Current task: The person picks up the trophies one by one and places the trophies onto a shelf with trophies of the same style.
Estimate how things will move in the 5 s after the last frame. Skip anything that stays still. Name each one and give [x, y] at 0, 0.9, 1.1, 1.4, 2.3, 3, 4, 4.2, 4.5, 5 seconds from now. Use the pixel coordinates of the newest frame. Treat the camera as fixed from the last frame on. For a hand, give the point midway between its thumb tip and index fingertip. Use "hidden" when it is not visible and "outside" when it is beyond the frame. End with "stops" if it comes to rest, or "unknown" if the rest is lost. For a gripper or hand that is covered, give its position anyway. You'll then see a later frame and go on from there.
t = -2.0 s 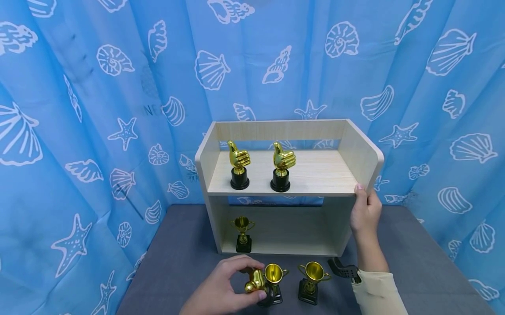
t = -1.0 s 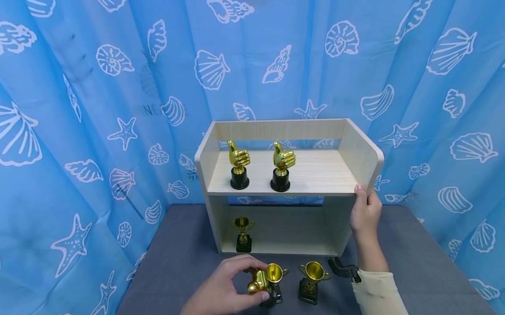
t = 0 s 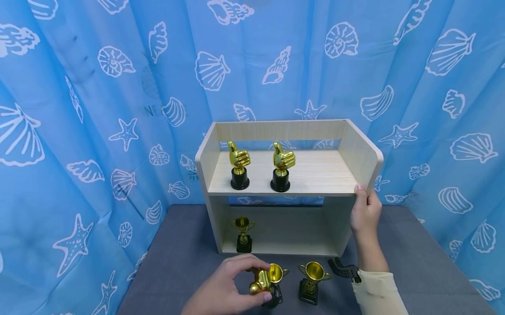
gold thumbs-up trophy with black base: [264, 284] [265, 284] [265, 284] [266, 284] [268, 284] [268, 282] [274, 279] [274, 279] [275, 277] [278, 276]
left hand: [275, 280] [276, 279] [277, 279] [277, 279] [279, 280] [280, 277] [283, 275] [283, 275] [285, 274] [287, 272]

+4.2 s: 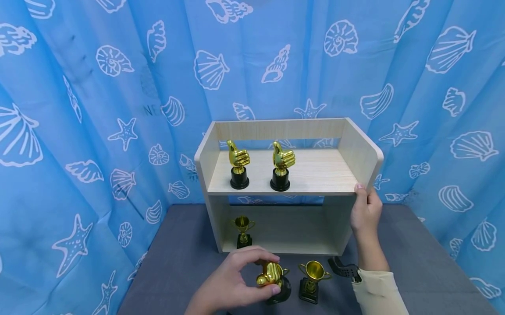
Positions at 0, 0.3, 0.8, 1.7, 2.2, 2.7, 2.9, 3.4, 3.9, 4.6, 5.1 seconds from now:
gold thumbs-up trophy with black base: [274, 278] [275, 277] [278, 275] [278, 271] [278, 269] [278, 267] [278, 267] [278, 266] [277, 264] [275, 261] [274, 259]
left hand: [283, 274] [285, 273] [287, 272] [287, 266] [287, 264] [286, 262] [285, 261] [285, 260] [283, 258] [281, 255] [282, 253]

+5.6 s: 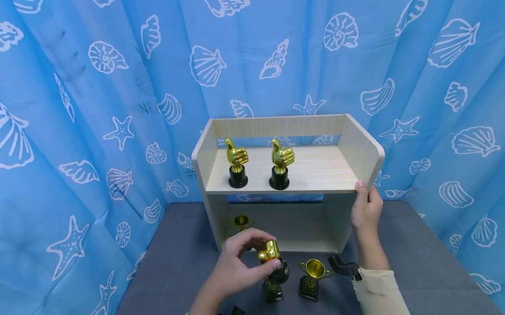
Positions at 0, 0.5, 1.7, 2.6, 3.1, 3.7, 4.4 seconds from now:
gold thumbs-up trophy with black base: [273, 258] [272, 257] [273, 255] [273, 251] [274, 249] stops
left hand: [281, 251] [281, 250] [282, 246] [281, 242] [283, 240] stops

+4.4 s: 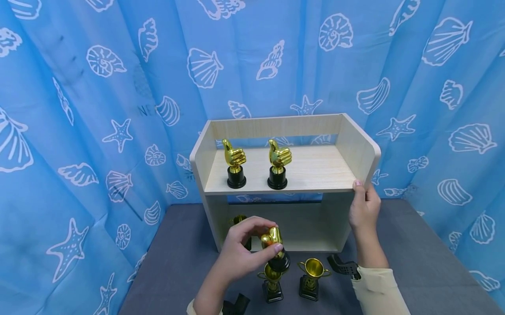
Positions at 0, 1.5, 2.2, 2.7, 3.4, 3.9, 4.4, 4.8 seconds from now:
gold thumbs-up trophy with black base: [275, 245] [279, 241] [280, 239] [281, 238] [283, 235] [285, 232] stops
left hand: [283, 237] [287, 232] [288, 230] [289, 229] [291, 227] [293, 224] stops

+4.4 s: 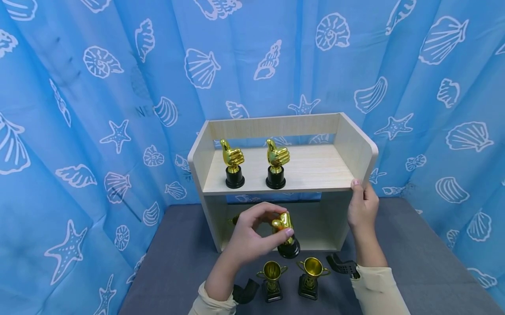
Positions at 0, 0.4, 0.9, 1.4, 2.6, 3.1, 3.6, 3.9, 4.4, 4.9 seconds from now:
gold thumbs-up trophy with black base: [286, 232] [286, 231] [288, 230] [288, 230] [292, 226] [293, 225] [295, 223] [295, 222] [296, 217] [297, 213]
left hand: [294, 224] [295, 223] [296, 221] [296, 221] [301, 217] [304, 216] [306, 214] [306, 212] [307, 208] [309, 205]

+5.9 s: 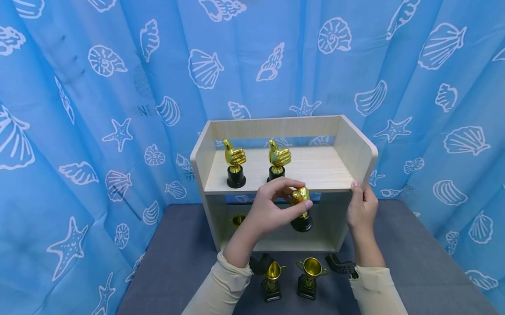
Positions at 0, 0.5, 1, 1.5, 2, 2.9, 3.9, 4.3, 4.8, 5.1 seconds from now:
gold thumbs-up trophy with black base: [301, 206] [304, 203] [305, 199] [307, 195] [312, 190] [314, 181] [315, 179] stops
left hand: [312, 197] [314, 193] [316, 189] [319, 185] [325, 181] [326, 173] [329, 170] [329, 169] [329, 169] [325, 165]

